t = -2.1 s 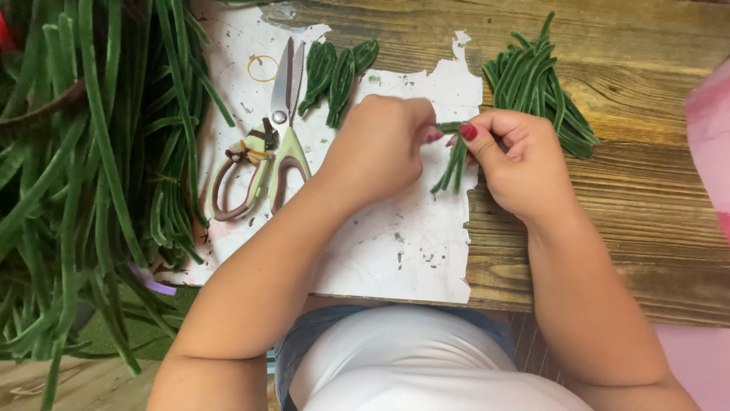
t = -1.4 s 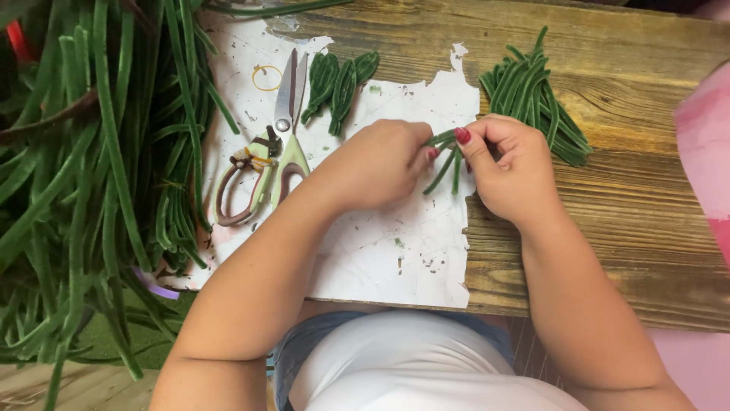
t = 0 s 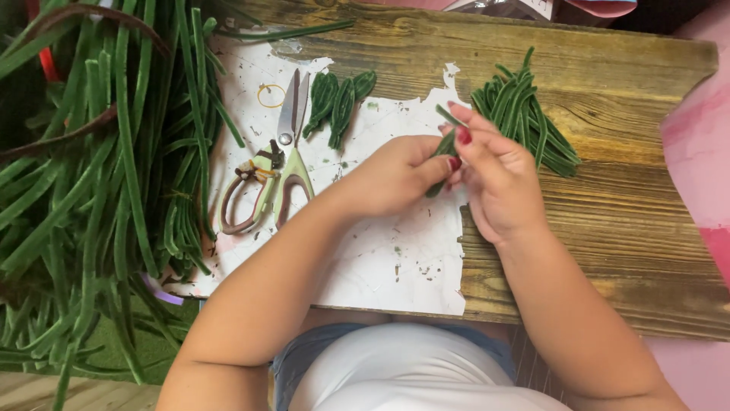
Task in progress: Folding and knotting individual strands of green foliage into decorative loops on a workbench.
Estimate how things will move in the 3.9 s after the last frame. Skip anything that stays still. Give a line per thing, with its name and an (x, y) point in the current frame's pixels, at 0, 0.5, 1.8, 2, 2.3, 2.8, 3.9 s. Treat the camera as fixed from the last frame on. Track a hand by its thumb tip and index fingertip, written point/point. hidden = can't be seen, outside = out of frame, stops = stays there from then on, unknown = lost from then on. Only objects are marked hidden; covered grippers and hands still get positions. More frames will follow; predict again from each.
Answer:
green pipe-cleaner bunch folded into a leaf: (444, 158) (451, 176) (455, 182) (461, 174) (462, 187) (501, 156) (508, 147)
left hand: (454, 157)/(453, 185) (457, 189)/(442, 218) (458, 203)/(441, 236) (454, 200)/(440, 233) (443, 215)/(423, 238) (472, 173)/(481, 139) (443, 148)/(452, 149)
right hand: (459, 137)/(449, 141) (481, 141)/(468, 161) (452, 162)/(458, 204) (455, 154)/(467, 201) (427, 171)/(451, 227) (501, 133)/(473, 156) (493, 130)/(486, 170)

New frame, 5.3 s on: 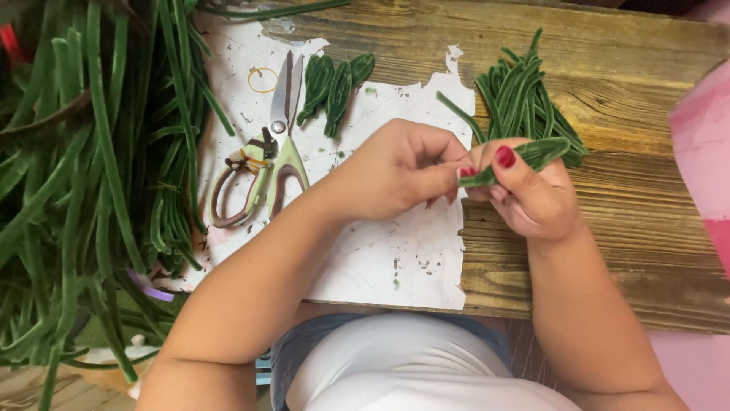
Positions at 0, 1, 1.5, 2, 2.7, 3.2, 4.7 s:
green pipe-cleaner bunch folded into a leaf: (516, 160) (507, 147) (473, 175) (344, 37) (358, 89) stops
green pipe-cleaner bunch folded into a leaf: hidden hidden hidden hidden hidden (475, 162) (529, 102)
single green pipe cleaner: (464, 116) (464, 116) (464, 116) (464, 116) (459, 177) (452, 184) (462, 170)
left hand: (461, 174)/(461, 189) (466, 160)/(467, 169) (449, 159)/(443, 172) (306, 27)/(298, 69) (439, 156)/(460, 136) (443, 140)/(446, 148) (473, 187)/(451, 154)
right hand: (498, 145)/(493, 194) (481, 131)/(483, 186) (452, 150)/(455, 175) (482, 127)/(490, 115) (460, 168)/(472, 154) (450, 174)/(460, 155) (528, 100)/(534, 104)

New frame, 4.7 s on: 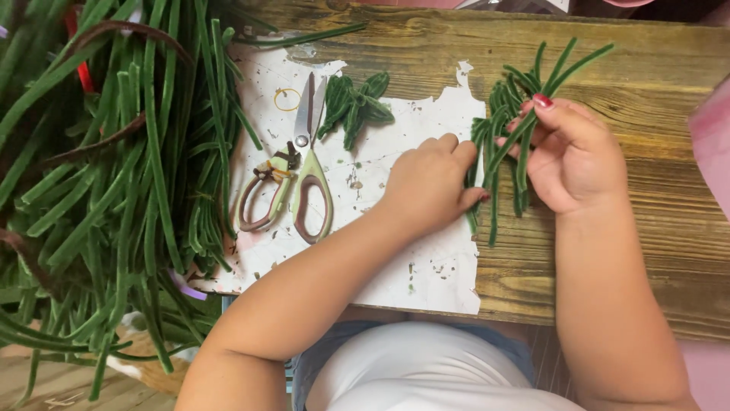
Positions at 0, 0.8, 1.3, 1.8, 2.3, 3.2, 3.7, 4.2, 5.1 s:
green pipe-cleaner bunch folded into a leaf: (536, 111) (517, 113) (515, 107) (476, 125) (493, 127) (519, 148) (500, 155) (488, 145) (461, 171)
single green pipe cleaner: (472, 177) (448, 137) (439, 176) stops
left hand: (486, 194)/(463, 163) (466, 167)/(457, 172) (449, 119)/(457, 108) (457, 125)/(463, 122) (456, 131)/(464, 115) (459, 138)/(458, 131) (462, 155)/(464, 148) (452, 158)/(451, 142) (425, 110)/(430, 131)
right hand: (536, 109)/(541, 112) (516, 119)/(512, 120) (510, 108)/(519, 122) (478, 131)/(495, 118) (494, 131)/(496, 119) (521, 170)/(517, 151) (510, 173)/(497, 153) (504, 160)/(487, 136) (464, 177)/(454, 165)

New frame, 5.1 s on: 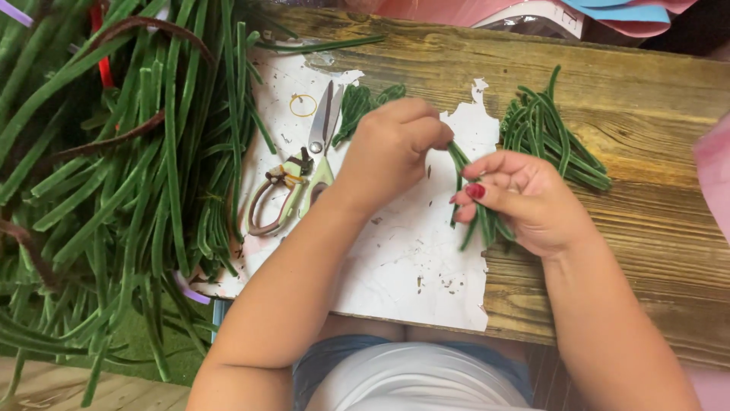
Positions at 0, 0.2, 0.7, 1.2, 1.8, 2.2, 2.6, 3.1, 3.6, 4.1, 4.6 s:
green pipe-cleaner bunch folded into a leaf: (473, 188) (457, 167) (467, 170) (459, 193) (471, 174) (477, 165) (489, 168) (495, 175) (480, 176) (474, 172) (485, 174)
left hand: (442, 126)/(445, 147) (432, 130)/(432, 152) (473, 174)/(493, 147) (464, 185)/(444, 204) (464, 162)/(456, 182) (478, 171)/(487, 149) (485, 164)/(496, 159) (490, 169)/(499, 157) (481, 150)/(485, 128) (465, 171)/(476, 144) (473, 174)/(483, 187)
right hand: (477, 194)/(466, 181) (464, 184)/(460, 184) (484, 179)/(482, 186) (473, 196)/(467, 200) (476, 180)/(469, 179) (486, 175)/(479, 174) (491, 181)/(485, 181) (495, 182)/(501, 180) (484, 168)/(484, 163) (485, 155)/(486, 159) (498, 146)/(491, 162)

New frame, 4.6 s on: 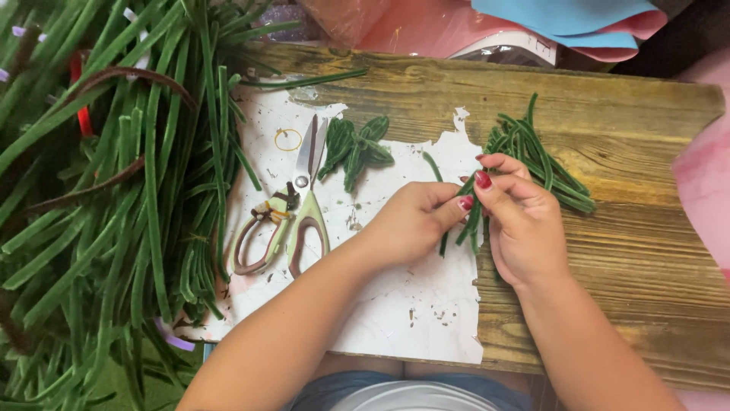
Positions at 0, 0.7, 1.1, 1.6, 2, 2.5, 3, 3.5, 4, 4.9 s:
green pipe-cleaner bunch folded into a leaf: (471, 203) (463, 202) (457, 215) (467, 221) (459, 212) (466, 206) (476, 217) (475, 221) (481, 230) (474, 236)
left hand: (459, 203)/(470, 215) (459, 215)/(458, 228) (472, 211)/(462, 224) (460, 216)/(456, 241) (450, 207)/(445, 229) (480, 216)/(487, 240) (476, 239)/(476, 270) (475, 243)/(471, 278) (479, 242)/(477, 278) (465, 232)/(465, 263)
right hand: (481, 177)/(476, 192) (481, 183)/(483, 195) (469, 191)/(471, 200) (475, 191)/(473, 204) (468, 194)/(470, 205) (480, 184)/(475, 203) (480, 186)/(491, 199) (478, 202)/(486, 236) (496, 194)/(479, 232) (483, 201)/(480, 240)

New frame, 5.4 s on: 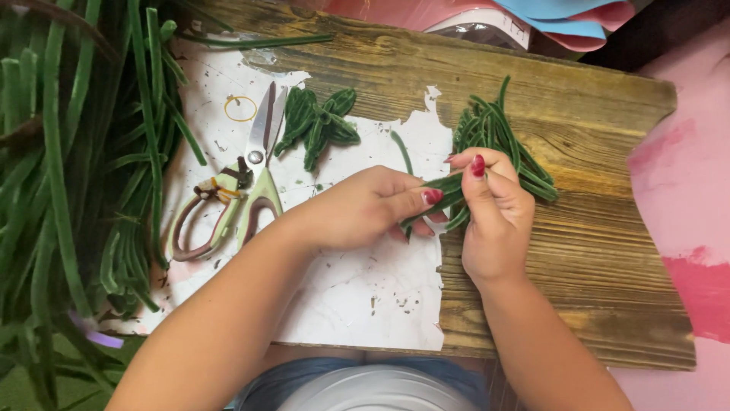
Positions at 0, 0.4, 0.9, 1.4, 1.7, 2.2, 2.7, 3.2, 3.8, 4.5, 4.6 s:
green pipe-cleaner bunch folded into a leaf: (445, 195) (449, 196) (456, 194) (468, 199) (493, 189) (492, 184) (478, 188) (465, 191) (493, 185) (486, 184) (481, 183)
left hand: (436, 197)/(443, 221) (446, 212)/(446, 240) (450, 214)/(436, 244) (434, 211)/(429, 206) (446, 198)/(457, 182) (436, 192)/(436, 177) (417, 199)/(416, 195) (410, 193)/(409, 193) (455, 198)/(452, 202) (442, 191)/(449, 184) (436, 190)/(442, 186)
right hand: (476, 163)/(447, 185) (477, 161)/(440, 151) (482, 163)/(442, 141) (445, 182)/(438, 227) (479, 158)/(445, 199) (479, 162)/(477, 207) (453, 176)/(465, 215) (446, 180)/(455, 223) (496, 158)/(465, 197) (476, 162)/(458, 191) (471, 161)/(461, 206)

